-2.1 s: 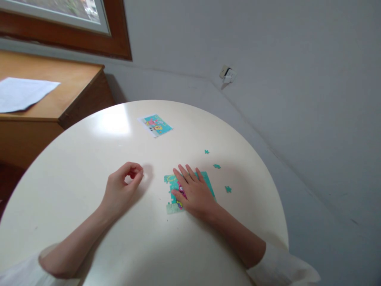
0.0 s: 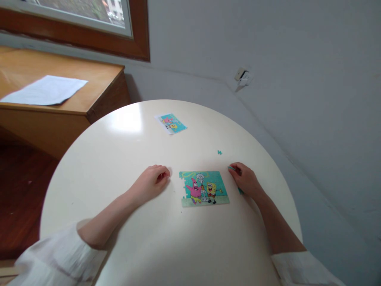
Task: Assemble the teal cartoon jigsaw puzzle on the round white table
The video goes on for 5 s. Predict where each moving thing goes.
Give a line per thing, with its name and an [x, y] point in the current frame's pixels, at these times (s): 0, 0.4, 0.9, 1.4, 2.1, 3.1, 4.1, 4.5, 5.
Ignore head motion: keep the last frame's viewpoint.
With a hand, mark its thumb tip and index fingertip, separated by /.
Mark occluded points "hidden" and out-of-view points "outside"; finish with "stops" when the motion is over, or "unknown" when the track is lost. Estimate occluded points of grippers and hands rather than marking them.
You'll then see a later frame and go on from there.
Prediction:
small teal jigsaw piece: [220, 153] [220, 153] [220, 153] [221, 153] [181, 190] [183, 192] hidden hidden hidden
left hand: [167, 176]/[168, 182] [166, 176]/[169, 180] [166, 176]/[170, 180] [165, 176]/[170, 181] [165, 176]/[170, 180] [165, 176]/[170, 180] [179, 193]/[188, 196] [181, 196]/[188, 199] [175, 183]/[181, 185]
right hand: [230, 170]/[230, 170] [230, 168]/[230, 171] [223, 156]/[222, 152] [220, 155]/[221, 154] [184, 192]/[182, 194] [186, 195]/[182, 193] [238, 168]/[240, 171] [237, 168]/[236, 170] [230, 170]/[228, 169]

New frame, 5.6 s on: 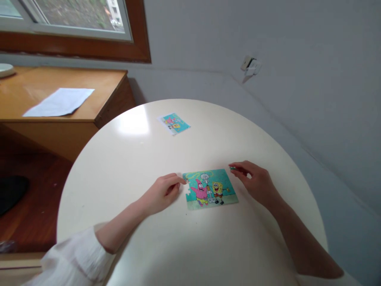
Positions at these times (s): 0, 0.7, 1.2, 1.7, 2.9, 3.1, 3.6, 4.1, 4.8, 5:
small teal jigsaw piece: [233, 168] [186, 176] [187, 187] [187, 190] hidden hidden hidden hidden hidden hidden
small teal jigsaw piece: [250, 190] [250, 190] [250, 190] [250, 190] [251, 190] [252, 188] [244, 181] [186, 178] [186, 181] [186, 181]
left hand: [178, 185]/[186, 187] [172, 180]/[180, 179] [172, 180]/[180, 179] [172, 180]/[181, 180] [181, 189]/[191, 191] [181, 189]/[191, 190] [172, 184]/[184, 181] stops
right hand: [231, 169]/[229, 167] [192, 174]/[187, 176] [192, 184]/[187, 193] [189, 187]/[186, 191] [255, 190]/[251, 185] [251, 189]/[250, 188] [242, 182]/[244, 181] [186, 181]/[189, 180] stops

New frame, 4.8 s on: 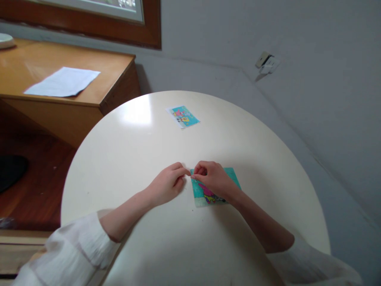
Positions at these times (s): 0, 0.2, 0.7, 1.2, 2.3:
left hand: [180, 178]/[192, 178] [180, 178]/[192, 178] [180, 178]/[193, 178] [184, 184]/[197, 181] [186, 164]/[192, 152]
right hand: [192, 176]/[195, 177] [192, 177]/[195, 177] [194, 175]/[199, 174] [200, 170]/[204, 172] [204, 166]/[210, 153]

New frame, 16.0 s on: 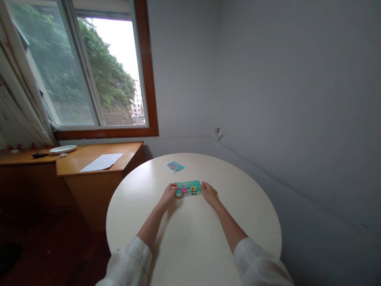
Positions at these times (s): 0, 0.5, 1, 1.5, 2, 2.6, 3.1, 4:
teal cartoon jigsaw puzzle: [189, 188] [187, 190] [186, 190] [186, 191] [186, 191] [183, 193] [183, 192] [179, 190]
left hand: [179, 185]/[178, 187] [177, 190]/[175, 189] [179, 189]/[178, 188] [174, 183]/[173, 183] [169, 184]/[172, 185] stops
right hand: [202, 185]/[201, 182] [201, 187]/[199, 185] [199, 190]/[199, 186] [199, 191]/[198, 187] [198, 191]/[197, 188] [197, 192]/[196, 188] [195, 192]/[195, 189] [190, 193]/[190, 192]

